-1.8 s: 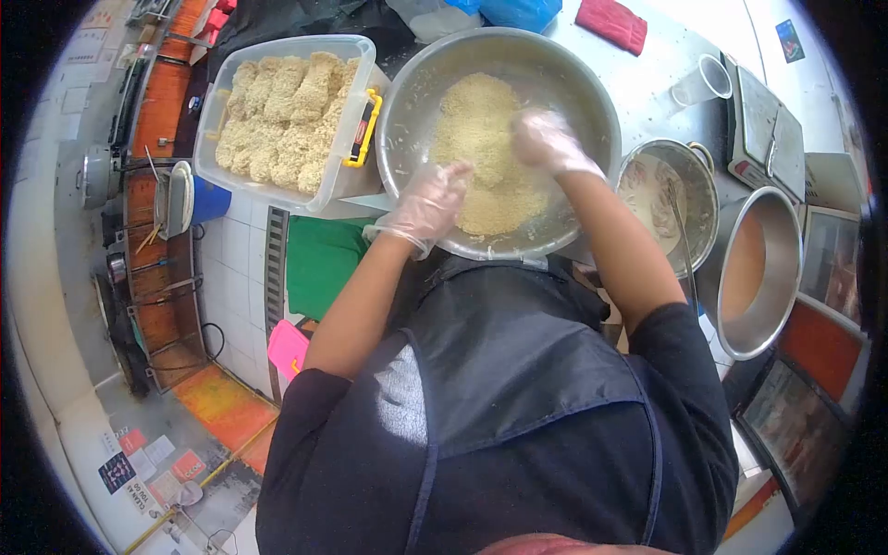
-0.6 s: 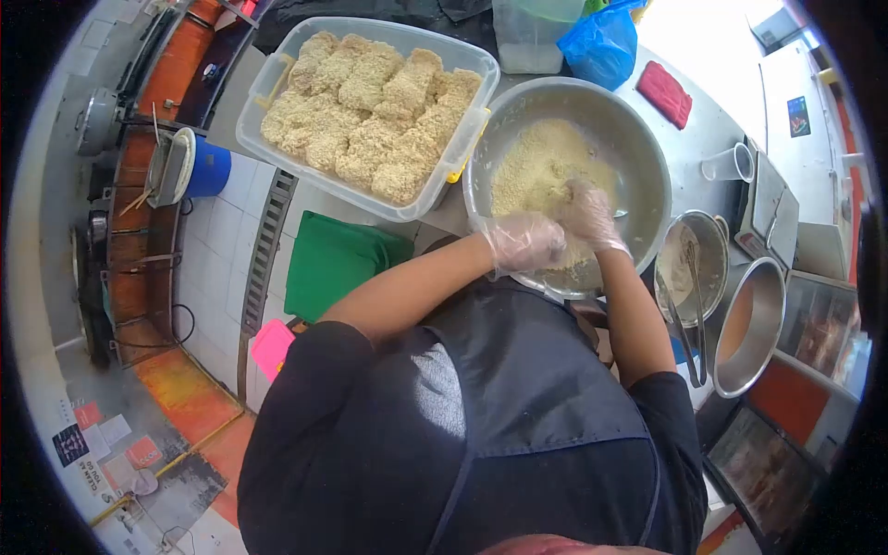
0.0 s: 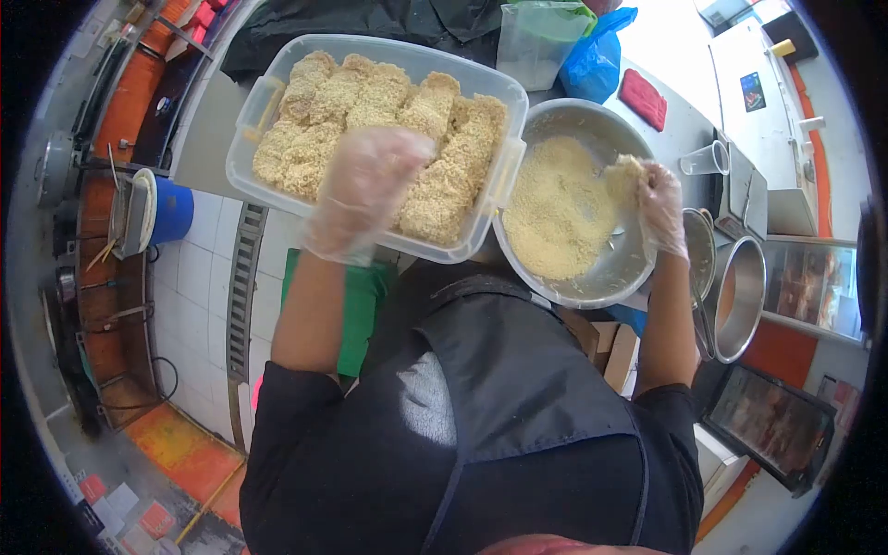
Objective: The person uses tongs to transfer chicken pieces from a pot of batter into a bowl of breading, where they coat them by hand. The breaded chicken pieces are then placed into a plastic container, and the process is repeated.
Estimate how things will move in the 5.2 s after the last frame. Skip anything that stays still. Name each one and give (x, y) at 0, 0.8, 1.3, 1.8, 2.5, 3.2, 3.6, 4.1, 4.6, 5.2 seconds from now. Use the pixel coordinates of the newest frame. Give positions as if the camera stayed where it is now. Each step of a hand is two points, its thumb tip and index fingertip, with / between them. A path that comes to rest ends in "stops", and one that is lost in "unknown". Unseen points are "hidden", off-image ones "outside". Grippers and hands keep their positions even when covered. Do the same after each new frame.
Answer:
metal tongs: (701, 316) (701, 316) (701, 316) (683, 292) (708, 283) (715, 274) (723, 279) (708, 295) (726, 293) (712, 275)
chicken piece: (623, 180) (457, 136) (455, 143) stops
chicken piece: hidden hidden hidden hidden (688, 242) (703, 246) (715, 252) (696, 259) (706, 251) (588, 228)
left hand: (430, 161)/(433, 159) (340, 114)/(348, 120) (345, 118)/(349, 127) (461, 140)/(444, 154) (374, 123)/(366, 136) (364, 125)/(356, 132) (404, 130)/(385, 132) (611, 305)/(606, 287) (551, 228)/(544, 208) (558, 184)/(533, 181)
right hand: (634, 171)/(635, 165) (446, 149)/(450, 110) (472, 137)/(462, 96) (686, 272)/(701, 250) (719, 301)/(723, 292) (726, 306)/(727, 285) (730, 315)/(734, 297) (719, 333)/(723, 313) (725, 328)/(733, 307) (713, 308)/(726, 280)

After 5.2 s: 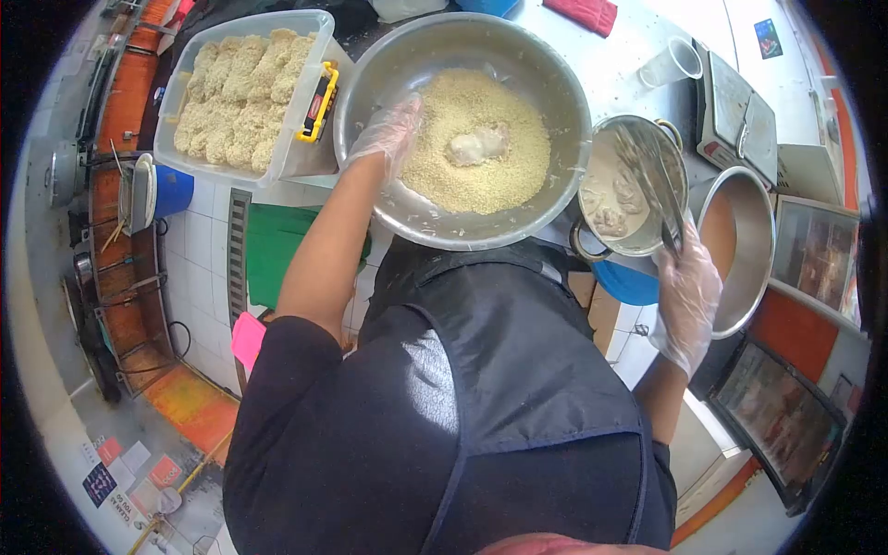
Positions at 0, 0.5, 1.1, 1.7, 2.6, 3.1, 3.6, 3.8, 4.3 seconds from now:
chicken piece: (477, 144) (477, 144) (476, 141) (465, 149) (468, 140) (458, 131) (459, 136) (458, 138) (473, 134)
left hand: (416, 98)/(408, 102) (428, 136)/(418, 129) (422, 130)/(437, 128) (407, 115)/(405, 118) (443, 146)/(416, 144) (388, 131)/(403, 131) (432, 170)/(436, 167) (434, 186)/(423, 188) (433, 180)/(421, 178)
right hand: (662, 251)/(686, 211) (536, 138)/(536, 114) (519, 157)/(523, 147) (470, 113)/(468, 117) (509, 163)/(511, 143) (482, 128)/(484, 119) (443, 102)/(434, 107) (449, 99)/(445, 100) (458, 130)/(467, 116)

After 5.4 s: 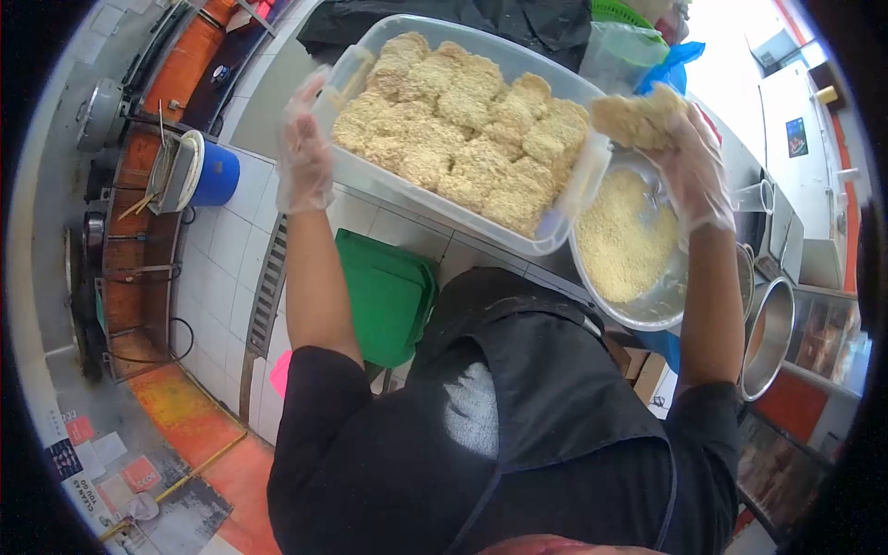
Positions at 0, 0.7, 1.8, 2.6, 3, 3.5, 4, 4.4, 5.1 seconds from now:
metal tongs: hidden hidden (708, 314) (742, 309) (737, 300) (738, 317) (739, 311) stops
chicken piece: (638, 119) (362, 87) (409, 55) stops
chicken piece: hidden hidden hidden (751, 285) (746, 280) (746, 279) (746, 279) (732, 284) (738, 276)
left hand: (316, 105)/(330, 81) (310, 95)/(327, 69) (517, 134)/(502, 97) (615, 199)/(608, 170) (644, 247)/(626, 227) (619, 231)/(611, 213) (634, 239)/(614, 217) stops
right hand: (670, 107)/(653, 90) (359, 104)/(359, 77) (748, 303)/(748, 295) (763, 338)/(764, 336) (759, 331)/(758, 326) (759, 342)/(759, 338) (765, 346)/(764, 333) (750, 340)/(750, 331) (752, 342)/(750, 338)

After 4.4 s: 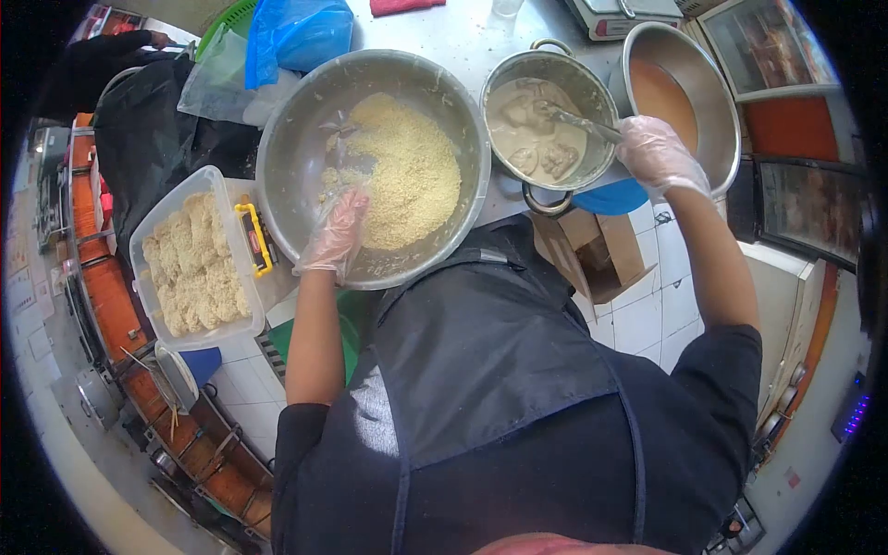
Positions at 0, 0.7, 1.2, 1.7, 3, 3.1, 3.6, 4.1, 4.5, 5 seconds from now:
metal tongs: (590, 125) (592, 120) (600, 138) (567, 139) (619, 139) (601, 132) (549, 146) (568, 177) stops
chicken piece: (534, 111) (532, 96) (533, 124) (523, 114) (560, 93) (534, 86) (361, 186) (361, 186) (361, 186) (362, 198)
left hand: (364, 198)/(351, 190) (364, 199)/(350, 190) (361, 201)/(350, 191) (363, 202)/(355, 188) (291, 182)/(296, 172) (286, 181)/(293, 178) (281, 185)/(292, 181) (353, 194)/(343, 197) (356, 210)/(380, 201) (308, 215)/(342, 200)
right hand: (631, 149)/(626, 134) (636, 149)/(632, 145) (651, 166)/(640, 141) (618, 177)/(610, 162) (637, 201)/(641, 172) (623, 203)/(626, 174) (562, 207)/(572, 164) (432, 143)/(434, 121) (420, 230)/(418, 215) (409, 191)/(408, 174)

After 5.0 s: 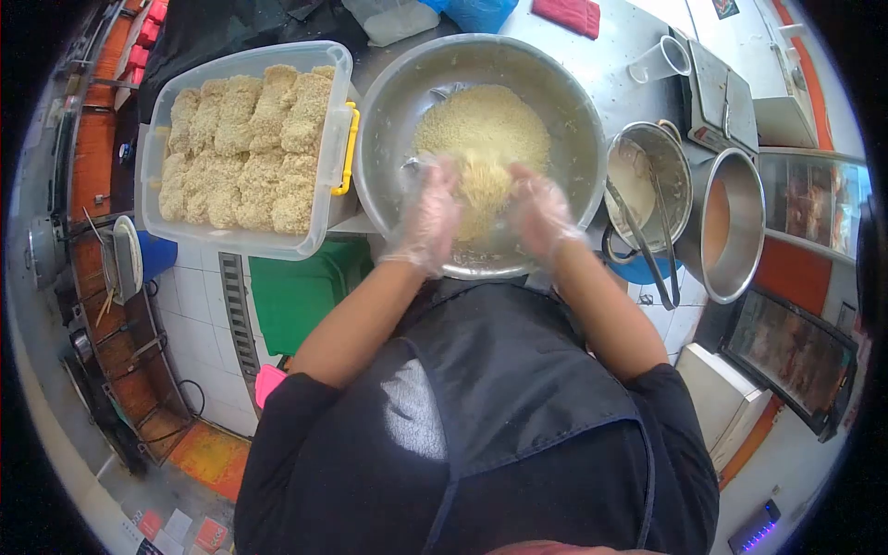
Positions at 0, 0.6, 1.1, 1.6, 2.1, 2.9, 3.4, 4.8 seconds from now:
chicken piece: (483, 169) (481, 174) (473, 177) (486, 180) (485, 182) (509, 176) (517, 155) (205, 116)
left hand: (429, 157)/(448, 160) (393, 157)/(420, 156) (384, 140)/(416, 141) (477, 183)/(468, 193) (456, 195)/(461, 188) (481, 235)/(476, 235) (431, 239)/(441, 221) (120, 222)/(134, 186)
right hand: (510, 184)/(509, 167) (481, 119)/(481, 119) (479, 209)/(484, 185) (487, 235)/(490, 219) (477, 170)/(470, 170) (498, 170)/(502, 162) (526, 150)/(537, 139) (175, 163)/(179, 144)

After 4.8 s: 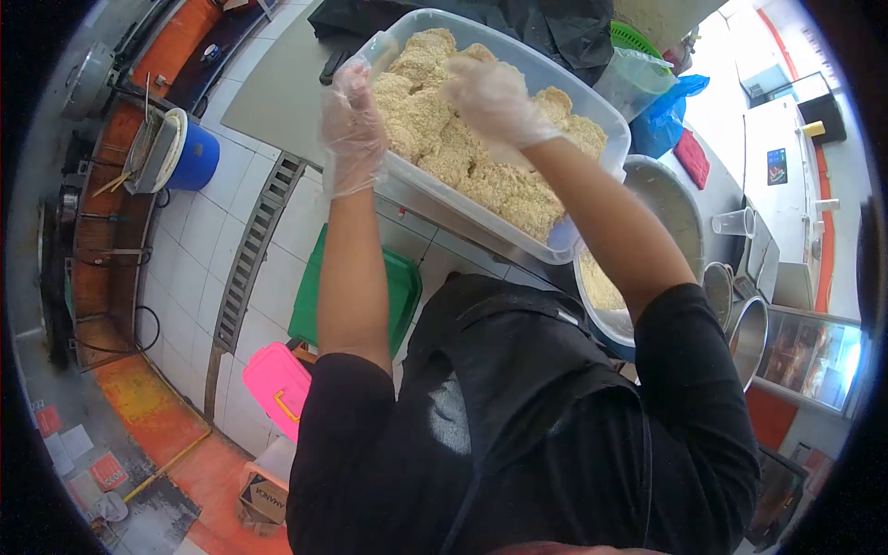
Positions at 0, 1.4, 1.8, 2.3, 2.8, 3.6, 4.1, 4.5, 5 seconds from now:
metal tongs: hidden (728, 338) (726, 315) (728, 325) (723, 322) (704, 344) (728, 344) (692, 299) (704, 325)
chicken piece: hidden (724, 302) (721, 294) (729, 291) (724, 292) (700, 317) (734, 305) (656, 250) (617, 242)
left hand: (356, 80)/(360, 64) (695, 265)/(680, 236) (618, 304)/(598, 292) (641, 266)/(621, 253) (593, 212)/(572, 194) (654, 282)/(653, 251) (617, 222)/(599, 206) (613, 205)/(590, 199) (611, 208)/(592, 198)
right hand: (445, 88)/(448, 75) (729, 363)/(733, 354) (726, 336)/(727, 332) (729, 361)/(733, 345) (728, 361)/(733, 346) (712, 381)/(717, 365) (725, 373)/(734, 362) (705, 343)/(718, 321) (713, 340)/(731, 318)

